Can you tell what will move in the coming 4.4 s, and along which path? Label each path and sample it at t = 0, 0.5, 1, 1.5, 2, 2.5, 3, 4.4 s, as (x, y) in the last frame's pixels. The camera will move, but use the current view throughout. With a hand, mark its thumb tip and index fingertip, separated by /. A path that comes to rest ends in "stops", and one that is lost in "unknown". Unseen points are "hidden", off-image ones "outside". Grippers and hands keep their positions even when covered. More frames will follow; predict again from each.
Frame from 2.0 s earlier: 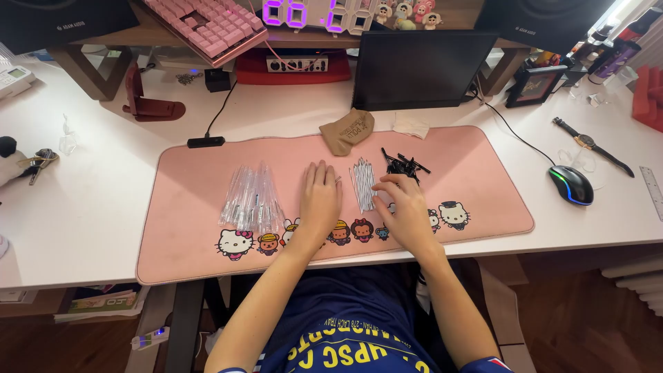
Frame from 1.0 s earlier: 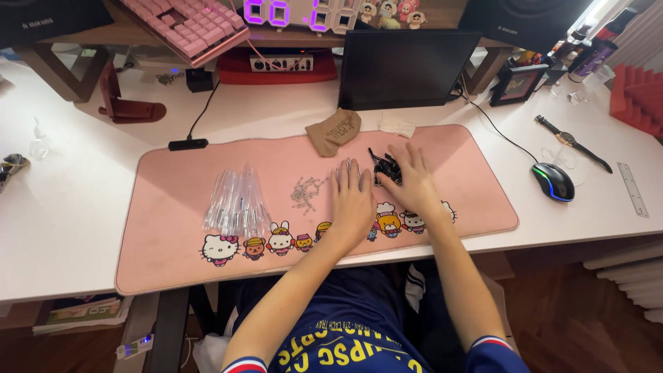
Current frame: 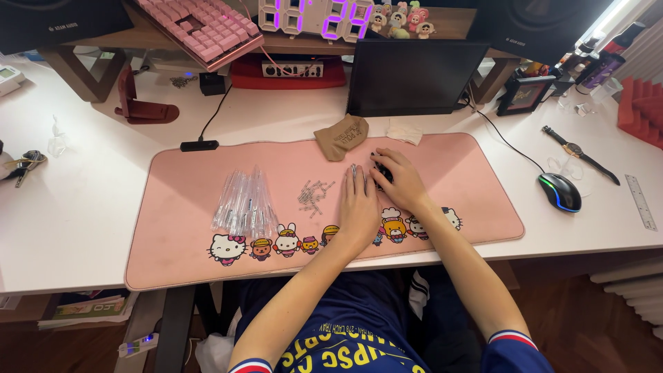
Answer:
brown printed cloth: (341, 137) (341, 137) (341, 137) (341, 137) (338, 138) (308, 143) stops
left hand: (375, 199)/(369, 175) (382, 167)/(390, 148) (380, 150)/(372, 112) (391, 243)/(407, 218) (239, 183)/(237, 183) (251, 181)/(249, 180) (220, 193)/(212, 202) (203, 212)/(202, 213)
right hand: (372, 171)/(370, 158) (381, 187)/(374, 150) (392, 179)/(364, 156) (360, 107)/(363, 96) (351, 131)/(364, 116) (317, 136)/(329, 124) (334, 127)/(333, 111) (334, 124)/(336, 106)

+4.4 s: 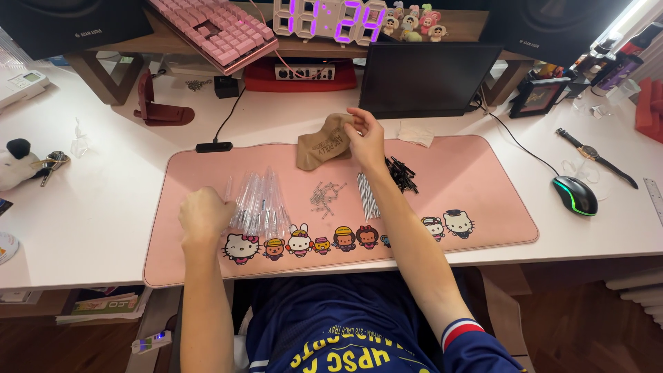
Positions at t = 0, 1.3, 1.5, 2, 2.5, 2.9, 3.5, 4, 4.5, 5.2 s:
brown printed cloth: (323, 143) (332, 141) (329, 139) (319, 133) (321, 134) (322, 131) (327, 130) stops
clear plastic pen barrel: (228, 194) (330, 126) (330, 125) (338, 127) (341, 122) (343, 124) (346, 126) (349, 132) (344, 123) (346, 128)
left hand: (219, 210)/(218, 212) (328, 138)/(328, 138) (330, 138)/(329, 138) (336, 146)/(329, 142) (335, 141)/(330, 144) (336, 146)/(329, 149) (341, 148)/(335, 150) (347, 153)/(339, 155) (339, 147)/(334, 149) (342, 152)/(336, 154)
right hand: (347, 125)/(349, 107) (343, 124)/(336, 116) (335, 131)/(345, 121) (338, 129)/(332, 131) (338, 126)/(331, 131) (344, 122)/(335, 123) (349, 121)/(342, 118) (357, 121)/(347, 119) (343, 123)/(334, 132) (350, 122)/(340, 120)

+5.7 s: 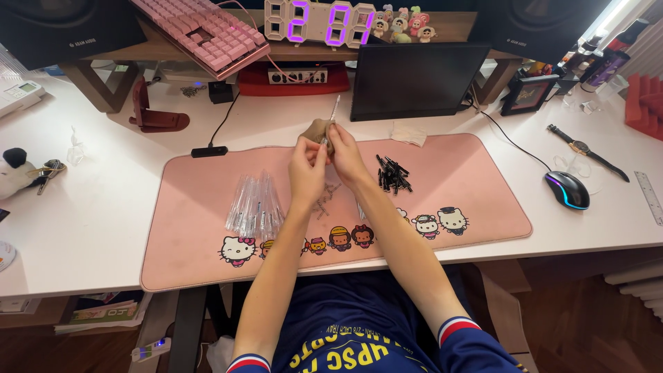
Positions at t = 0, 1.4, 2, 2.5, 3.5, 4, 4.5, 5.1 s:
brown printed cloth: (317, 134) (334, 129) (333, 129) (333, 128) (335, 131) (334, 131) (323, 131) (332, 130)
clear plastic pen barrel: (330, 120) (341, 140) (336, 137) (335, 135) (332, 136) (335, 138) (335, 132) (333, 139)
right hand: (331, 125)/(323, 131) (364, 116)/(354, 110) (361, 118)/(351, 113) (359, 116)/(349, 112) (357, 117)/(348, 115) (361, 116)/(354, 114) (340, 123)/(329, 123) (355, 117)/(345, 117)

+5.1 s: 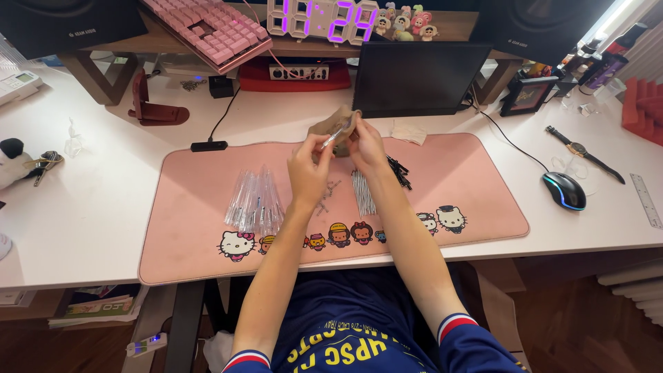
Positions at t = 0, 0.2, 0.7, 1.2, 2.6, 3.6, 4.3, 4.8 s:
clear plastic pen barrel: (336, 136) (337, 134) (335, 134) (308, 136) (334, 128) (340, 134) stops
left hand: (332, 143)/(332, 141) (328, 140)/(328, 141) (325, 139)/(326, 139) (305, 129)/(308, 126) (327, 142)/(328, 152) (337, 148)/(336, 156) stops
right hand: (357, 114)/(347, 114) (360, 115)/(352, 113) (362, 115)/(355, 113) (346, 118)/(340, 115) (337, 124)/(329, 126) (351, 121)/(343, 120) (351, 117)/(347, 118) (347, 116)/(345, 117)

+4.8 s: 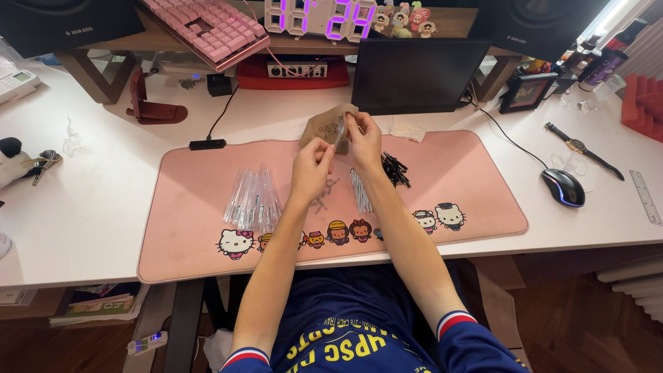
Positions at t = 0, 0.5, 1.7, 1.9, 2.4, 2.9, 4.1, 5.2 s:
right hand: (346, 113)/(344, 115) (346, 113)/(344, 116) (345, 114)/(342, 114) (335, 119)/(330, 120) (349, 115)/(339, 117) (337, 117)/(326, 119) (348, 115)/(338, 118) (338, 117)/(331, 120)

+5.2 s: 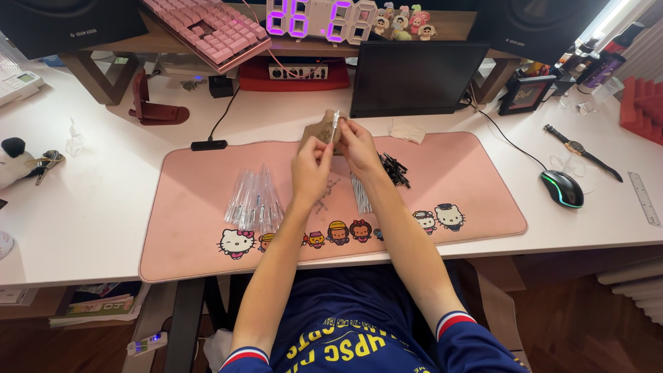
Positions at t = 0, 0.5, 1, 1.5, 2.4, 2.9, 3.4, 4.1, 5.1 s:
clear plastic pen barrel: (333, 132) (332, 133) (336, 134) (344, 135) (340, 134) (335, 134) (337, 135) (298, 130) (336, 140)
left hand: (331, 144)/(328, 152) (330, 145)/(330, 155) (335, 146)/(333, 156) (339, 151)/(337, 159) (334, 148)/(336, 157) (331, 147)/(326, 152) (332, 150)/(326, 150) (303, 130)/(305, 127) (333, 149)/(337, 153)
right hand: (339, 119)/(332, 122) (337, 124)/(331, 126) (343, 119)/(336, 121) (354, 113)/(346, 114) (348, 115)/(344, 119) (339, 115)/(331, 116) (348, 116)/(341, 119) (330, 122)/(326, 128) (345, 117)/(341, 120)

